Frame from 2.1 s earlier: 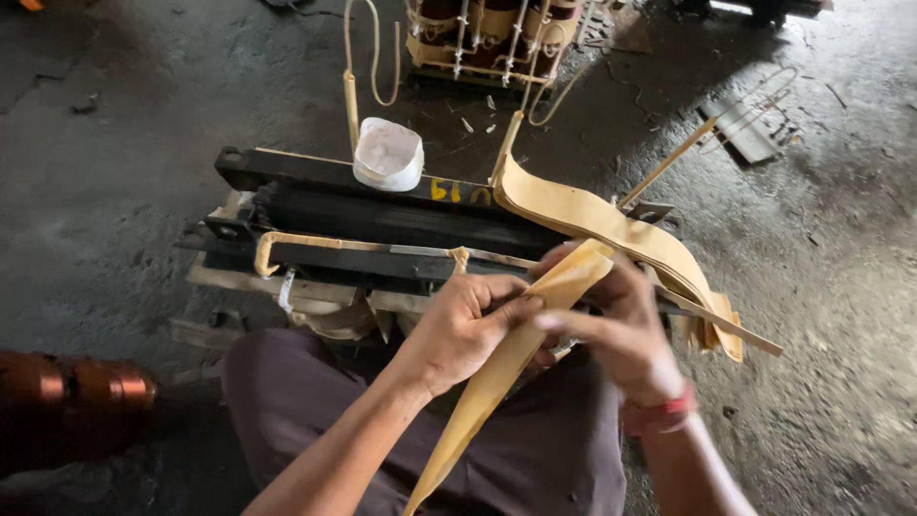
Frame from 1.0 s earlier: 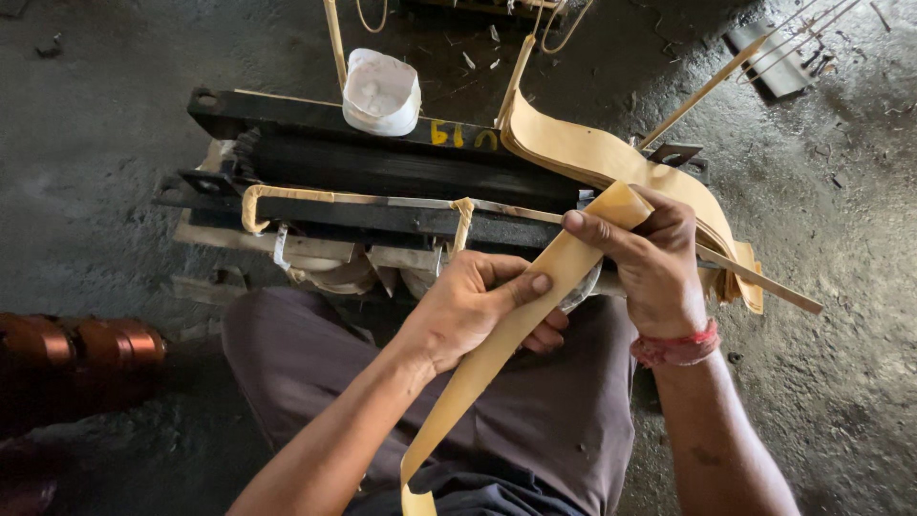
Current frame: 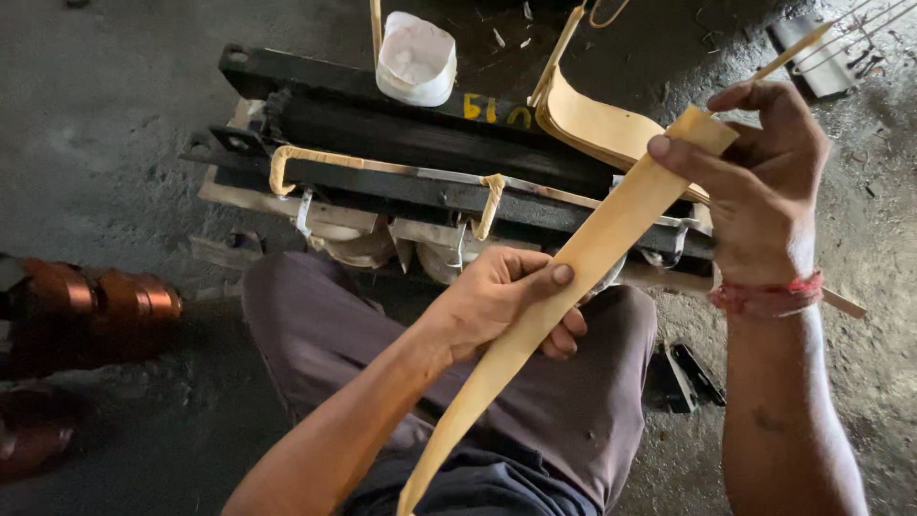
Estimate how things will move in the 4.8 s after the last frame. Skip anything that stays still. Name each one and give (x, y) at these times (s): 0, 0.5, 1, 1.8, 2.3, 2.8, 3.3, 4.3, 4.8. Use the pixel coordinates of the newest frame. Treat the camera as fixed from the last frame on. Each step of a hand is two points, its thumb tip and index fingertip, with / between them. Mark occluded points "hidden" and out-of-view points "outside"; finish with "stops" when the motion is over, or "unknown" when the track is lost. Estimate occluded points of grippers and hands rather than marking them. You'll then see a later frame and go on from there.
long tan paper insulation strip: (537, 318) (605, 248) (645, 228) (519, 270) (467, 302) (459, 275) (466, 287) (569, 293) (624, 309)
left hand: (561, 267)/(577, 294) (534, 289)/(541, 315) (509, 311)/(518, 335) (501, 291)/(516, 282) (457, 293)/(478, 280) (449, 262)/(472, 253) (454, 276)/(477, 268) (563, 263)/(591, 262) (628, 300)/(645, 291)
right hand: (681, 148)/(720, 114) (738, 114)/(797, 68) unknown

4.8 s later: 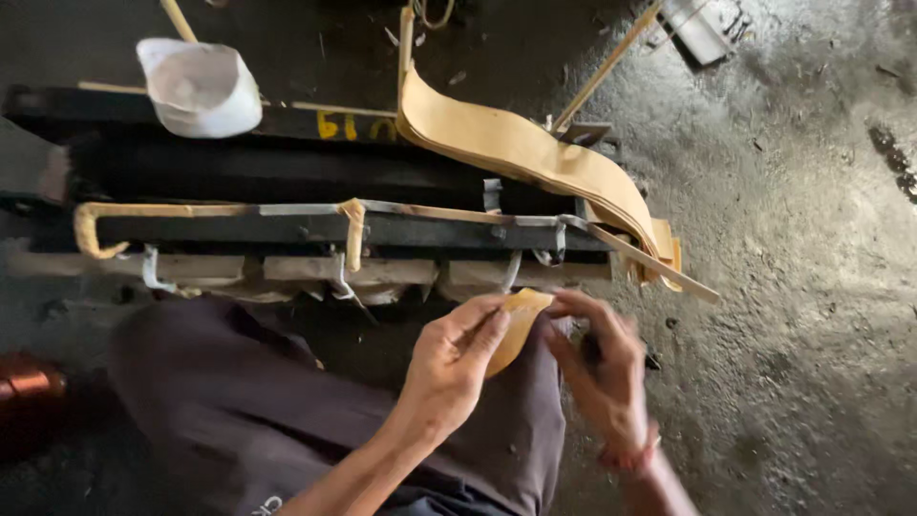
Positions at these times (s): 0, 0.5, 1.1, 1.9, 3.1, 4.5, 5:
long tan paper insulation strip: (516, 324) (752, 421) (570, 294) (565, 266) (560, 256) (536, 349) (492, 354)
left hand: (511, 320)/(531, 305) (519, 282)/(522, 261) (540, 247)/(540, 224) (535, 264)/(533, 251) (541, 272)/(546, 246) (549, 270)/(548, 258) (544, 248)/(548, 228)
right hand: (546, 333)/(554, 290) (665, 341)/(669, 330) (575, 253)/(577, 241) (564, 270)/(577, 264) (564, 267)/(576, 263) (548, 246)/(596, 229) (560, 250)/(593, 211)

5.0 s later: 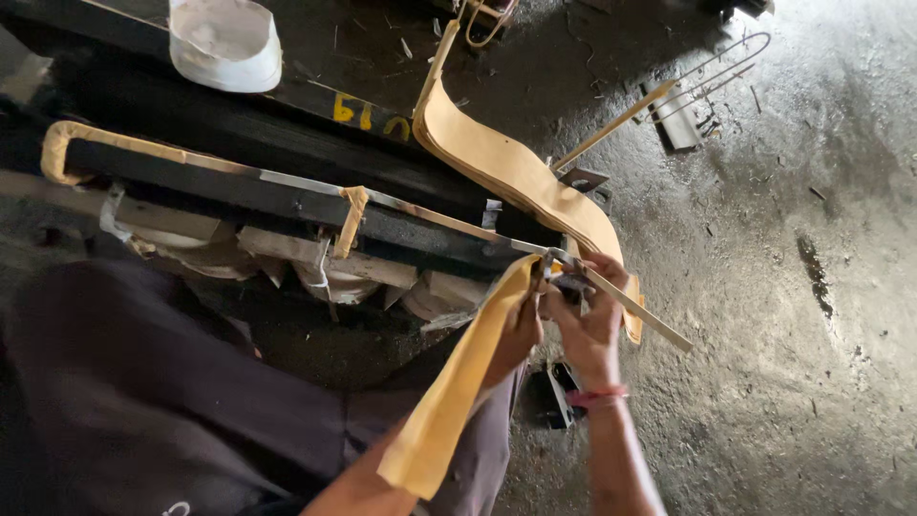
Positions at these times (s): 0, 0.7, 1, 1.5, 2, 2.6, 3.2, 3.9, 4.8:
long tan paper insulation strip: (461, 376) (441, 257) (438, 257) (516, 244) (647, 379) (610, 345) (666, 362) (670, 361) (642, 315)
left hand: (532, 282)/(539, 264) (559, 305)/(571, 295) (554, 301)/(561, 296) (548, 301)/(562, 299) (566, 304)/(574, 292) (535, 270)/(544, 260) (564, 297)/(574, 290) (546, 298)/(560, 293) (546, 286)/(556, 277)
right hand: (549, 288)/(586, 258) (566, 286)/(595, 260) (568, 281)/(593, 262) (608, 295)/(643, 289) (566, 299)/(597, 288) (253, 115)/(271, 94) (539, 339)/(588, 280) (555, 308)/(582, 260) (571, 308)/(581, 282)

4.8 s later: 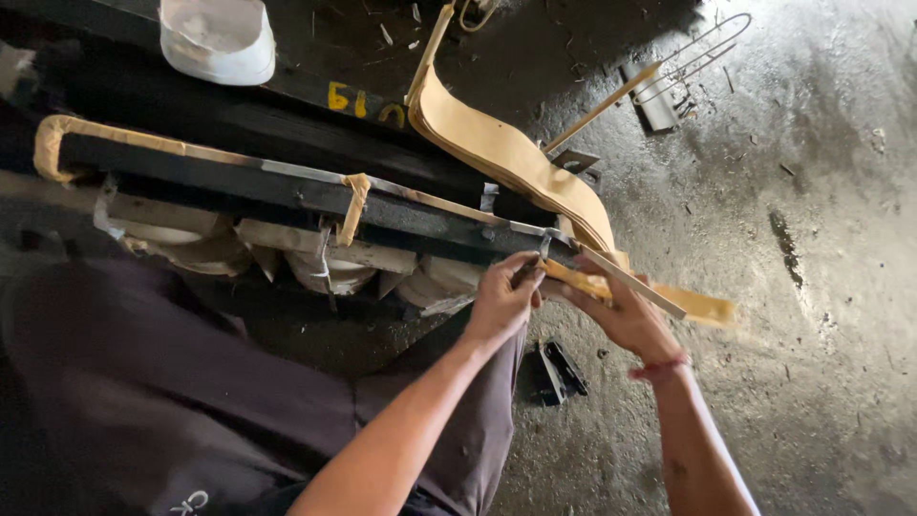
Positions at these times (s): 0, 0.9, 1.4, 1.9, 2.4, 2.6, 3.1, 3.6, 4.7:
long tan paper insulation strip: (638, 294) (510, 378) (425, 276) (472, 235) (489, 243) (483, 239) (686, 240) (576, 269) (606, 320)
left hand: (544, 271)/(553, 262) (546, 276)/(551, 263) (539, 269)/(536, 260) (561, 277)/(565, 288) (560, 279)/(562, 287) (559, 280)/(563, 286) (551, 269)/(562, 276) (556, 262)/(562, 256) (557, 262)/(563, 260)
right hand: (569, 291)/(577, 266) (539, 284)/(533, 293) (544, 250)/(590, 242) (566, 288)/(579, 240) (583, 258)/(595, 239) (571, 259)/(577, 243) (615, 300)/(646, 290) (583, 276)/(585, 277) (587, 286)/(590, 265)

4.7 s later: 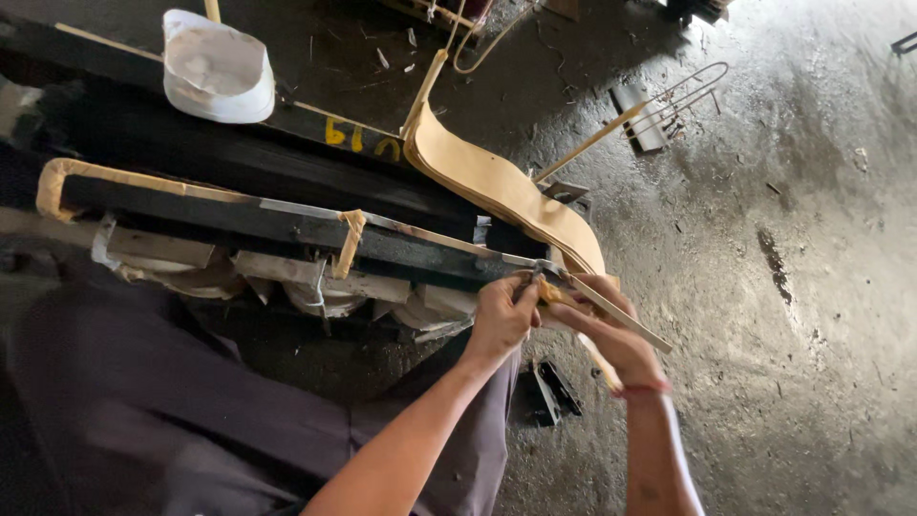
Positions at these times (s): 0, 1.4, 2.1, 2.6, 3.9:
long tan paper insulation strip: (587, 341) (415, 258) (502, 257) (555, 298) (532, 237)
left hand: (540, 284)/(546, 282) (525, 292)/(528, 275) (541, 281)/(548, 287) (533, 301)/(534, 266) (505, 268)/(501, 262)
right hand: (569, 308)/(572, 287) (538, 271)/(577, 271) (553, 290)/(562, 264) (544, 295)/(551, 290) (492, 310)/(502, 309)

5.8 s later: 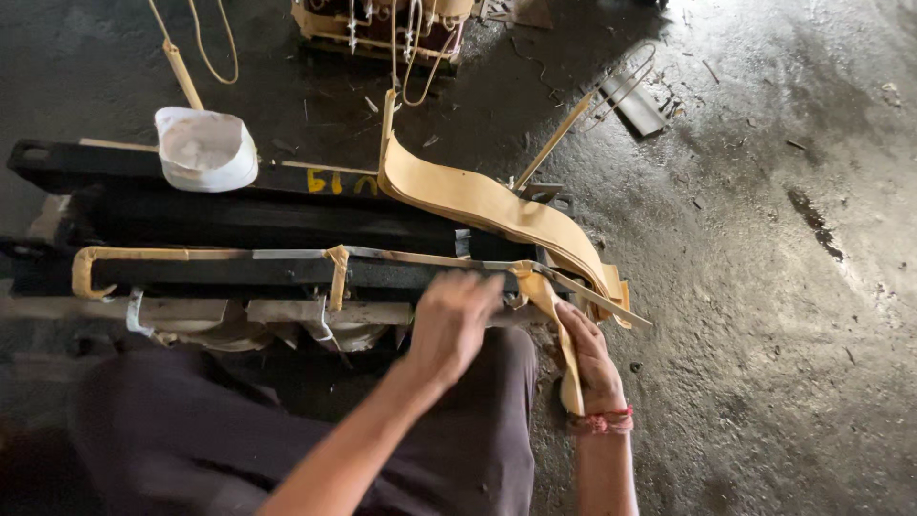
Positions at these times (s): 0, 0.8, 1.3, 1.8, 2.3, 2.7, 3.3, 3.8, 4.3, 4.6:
long tan paper insulation strip: (559, 330) (590, 300) (602, 288) (599, 252) (588, 235) (564, 288) (536, 283) (568, 231) (548, 313) (537, 294)
left hand: (506, 311)/(505, 300) (523, 262)/(519, 263) (530, 264)/(525, 260) (538, 289)/(529, 280) (535, 262)/(524, 275) (541, 261)/(520, 255) (525, 278)/(545, 277) (532, 270)/(536, 263) (544, 266)/(546, 269) (542, 264)/(547, 269)
right hand: (559, 309)/(548, 302) (536, 319)/(549, 306) (628, 312)/(640, 266) (632, 249)/(637, 230) (557, 301)/(581, 276) (546, 284)/(552, 274) (544, 293)/(536, 287) (567, 303)/(584, 287) (550, 304)/(552, 297) (563, 298)/(557, 289)

